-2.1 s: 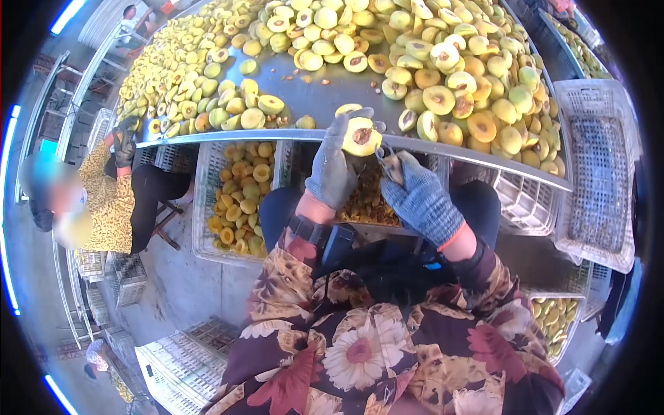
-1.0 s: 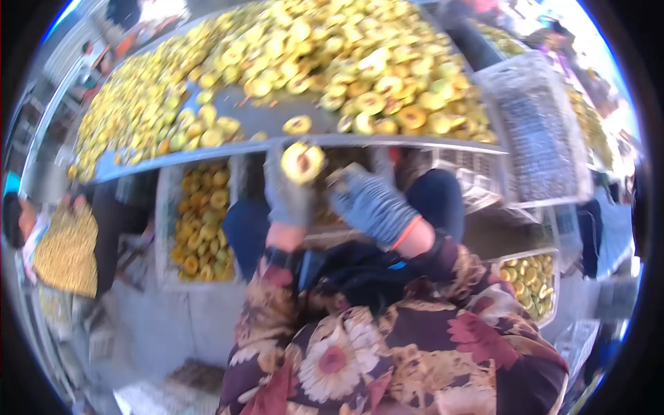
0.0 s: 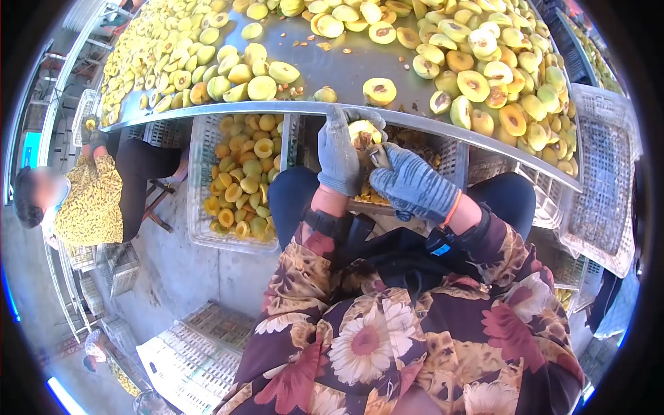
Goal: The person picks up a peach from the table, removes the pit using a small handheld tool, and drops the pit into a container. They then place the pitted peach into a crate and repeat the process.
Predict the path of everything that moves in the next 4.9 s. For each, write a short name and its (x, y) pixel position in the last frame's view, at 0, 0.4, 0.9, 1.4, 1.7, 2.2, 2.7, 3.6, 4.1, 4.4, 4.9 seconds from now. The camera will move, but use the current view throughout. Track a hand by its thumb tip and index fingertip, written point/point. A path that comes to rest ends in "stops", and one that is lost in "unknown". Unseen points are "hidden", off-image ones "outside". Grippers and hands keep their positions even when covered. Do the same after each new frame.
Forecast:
metal pitting tool: (377, 155) (385, 157) (407, 172) (415, 177) (418, 184) (400, 195) hidden hidden hidden (533, 57) (540, 91)
yellow peach half: (363, 135) (375, 136) (407, 149) (391, 136) hidden hidden hidden hidden hidden hidden hidden
heap of peach halves: (342, 12) (342, 12) (342, 12) (342, 12) (342, 12) (342, 12) (342, 12) (361, 19) (369, 52) (369, 52) (359, 46)
left hand: (338, 108)/(372, 120) (341, 101)/(383, 120) (386, 104)/(418, 136) (366, 108)/(393, 113) (251, 139)/(244, 140) (249, 16)/(243, 20) outside outside outside outside outside
right hand: (372, 177)/(378, 171) (391, 197)/(384, 184) (422, 222)/(407, 211) (428, 207)/(409, 206) (423, 199)/(422, 191) (407, 204)/(405, 195) outside outside (464, 10)/outside (523, 67)/(522, 49) (528, 102)/(531, 85)

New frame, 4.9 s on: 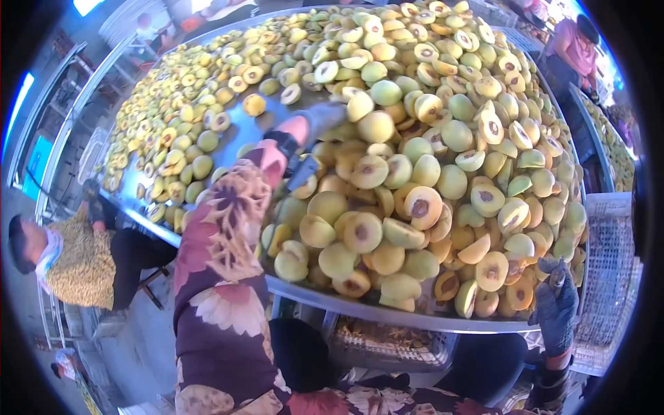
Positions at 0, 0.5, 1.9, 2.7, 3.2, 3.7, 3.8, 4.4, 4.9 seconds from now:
metal pitting tool: (557, 276) (459, 374) (417, 390) (391, 409) (386, 404) (381, 408) (381, 411) (373, 412) (381, 414)
yellow peach half: hidden hidden (390, 409) outside (375, 412) (376, 410) (378, 414) (369, 413) (380, 410)
heap of peach halves: (368, 192) (390, 232) (399, 222) stops
left hand: (354, 111)/(354, 114) (431, 242)/(425, 193) (374, 411)/(400, 387) outside/(396, 412) (366, 405)/(388, 400) (357, 398)/(385, 397) (358, 408)/(387, 401) (364, 401)/(380, 409) (375, 395)/(394, 403)
right hand: (540, 293)/(550, 265) (429, 388)/(452, 360) (396, 403)/(400, 386) outside/(394, 403) (377, 412)/(386, 401) outside/(380, 407) outside/(375, 411) outside outside

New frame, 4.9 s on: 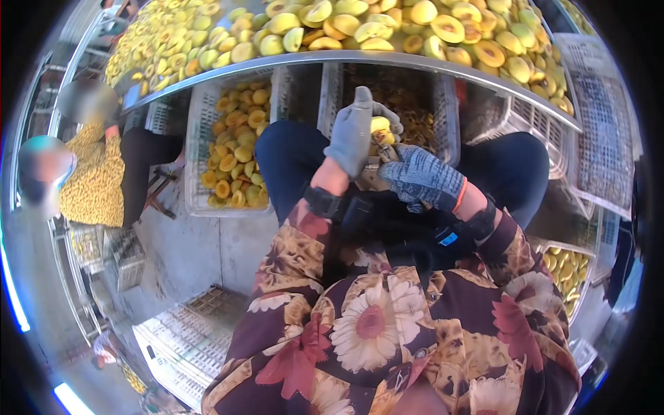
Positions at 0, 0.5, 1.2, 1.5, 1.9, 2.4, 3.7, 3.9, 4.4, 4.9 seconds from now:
metal pitting tool: (387, 154) (393, 145) (415, 111) (412, 105) (433, 101) (399, 106) (395, 123) (393, 127) (390, 134) (392, 134)
yellow peach half: (377, 46) (377, 46) (377, 46) (377, 46) (371, 32) (372, 90) (380, 113) stops
left hand: (361, 86)/(394, 123) (366, 84)/(394, 109) (256, 87)/(257, 90) (374, 41)/(351, 23) (372, 18)/(371, 22) (388, 99)/(376, 67) (353, 85)/(392, 95) (352, 81)/(392, 95) (345, 79)/(391, 91) (344, 75)/(393, 93)
right hand: (381, 170)/(384, 172) (389, 161)/(398, 149) (422, 125)/(423, 119) (410, 119)/(411, 112) (428, 117)/(436, 103) (400, 124)/(406, 107) (395, 143)/(402, 115) (391, 149)/(399, 117) (383, 160)/(384, 158) (392, 167)/(384, 166)

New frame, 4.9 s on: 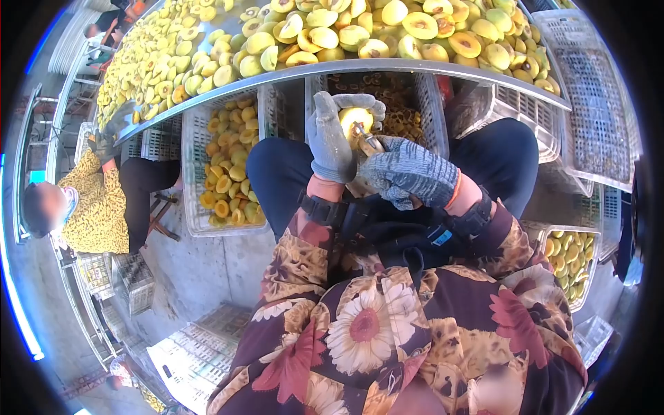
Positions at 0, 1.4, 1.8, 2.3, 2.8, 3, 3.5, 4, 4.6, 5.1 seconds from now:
metal pitting tool: (368, 144) (380, 100) (393, 122) (401, 101) (375, 56) (363, 86) (356, 105) (355, 116) (360, 131) (360, 122)
yellow peach half: hidden hidden (285, 23) (294, 18) (335, 65) (332, 75) (332, 90) (336, 93) (346, 105) (341, 92)
left hand: (314, 94)/(366, 102) (361, 108)/(365, 90) (247, 81)/(229, 89) (306, 20)/(275, 15) (339, 82)/(325, 44) (314, 73)/(334, 52) (312, 76)/(338, 70) (301, 75)/(341, 71) (317, 66)/(366, 93) (299, 69)/(346, 73)
right hand: (371, 177)/(364, 177) (391, 108)/(390, 103) (397, 132)/(397, 126) (396, 112)/(401, 102) (362, 73)/(358, 76) (348, 105)/(360, 83) (355, 125)/(362, 106) (348, 136)/(348, 127) (357, 154)/(360, 145) (357, 152)/(355, 142)

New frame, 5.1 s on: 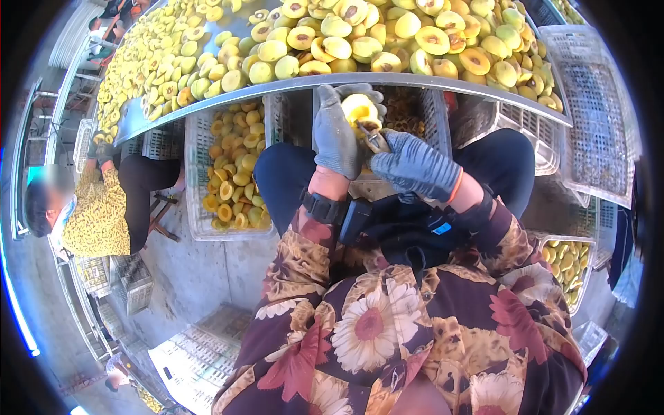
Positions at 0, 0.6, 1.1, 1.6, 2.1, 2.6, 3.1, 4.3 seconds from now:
metal pitting tool: (375, 140) (405, 144) (423, 145) (401, 107) (379, 114) (389, 116) (381, 134) (367, 150)
yellow peach half: hidden hidden (332, 21) (344, 65) (340, 111) (356, 117) (361, 126) (352, 133)
left hand: (319, 85)/(364, 91) (247, 112)/(243, 109) (341, 51)/(346, 36) (313, 50)/(353, 51) (301, 94)/(348, 86) (337, 104)/(368, 93) (336, 108)/(370, 102) (319, 100)/(354, 114)
right hand: (371, 170)/(368, 158) (405, 159)/(407, 147) (418, 155)/(421, 145) (397, 125)/(403, 111) (371, 128)/(378, 110) (377, 133)/(374, 133) (382, 152)/(387, 129) (362, 172)/(364, 158)

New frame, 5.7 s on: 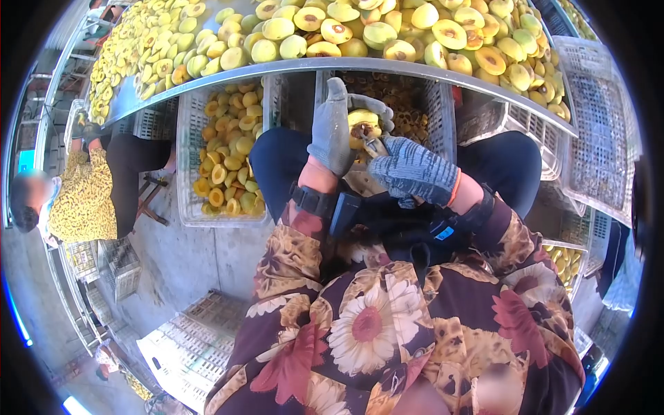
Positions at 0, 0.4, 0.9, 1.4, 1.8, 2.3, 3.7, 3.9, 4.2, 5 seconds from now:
metal pitting tool: (373, 146) (376, 144) (381, 139) (402, 121) (402, 134) (421, 122) (385, 123) (382, 129) (380, 132) (380, 141)
yellow peach half: (362, 126) (370, 122) (378, 115) (357, 92) hidden hidden hidden hidden hidden hidden
yellow peach half: (336, 31) (336, 31) (336, 31) (336, 31) (336, 31) (355, 22) (373, 105) (374, 109) (370, 111) (378, 118)
left hand: (331, 79)/(379, 110) (352, 85)/(380, 110) (364, 75)/(384, 97) (317, 65)/(351, 70) (311, 42)/(285, 44) (362, 25)/(338, 15) (346, 81)/(377, 80) (343, 75)/(383, 89) (337, 75)/(382, 90) (372, 78)/(392, 108)
right hand: (370, 178)/(370, 171) (388, 163)/(382, 169) (400, 153)/(383, 160) (399, 149)/(390, 134) (405, 146)/(407, 135) (418, 134)/(422, 118) (378, 146)/(381, 139) (378, 144)/(381, 135) (375, 171)/(380, 168) (395, 171)/(378, 170)

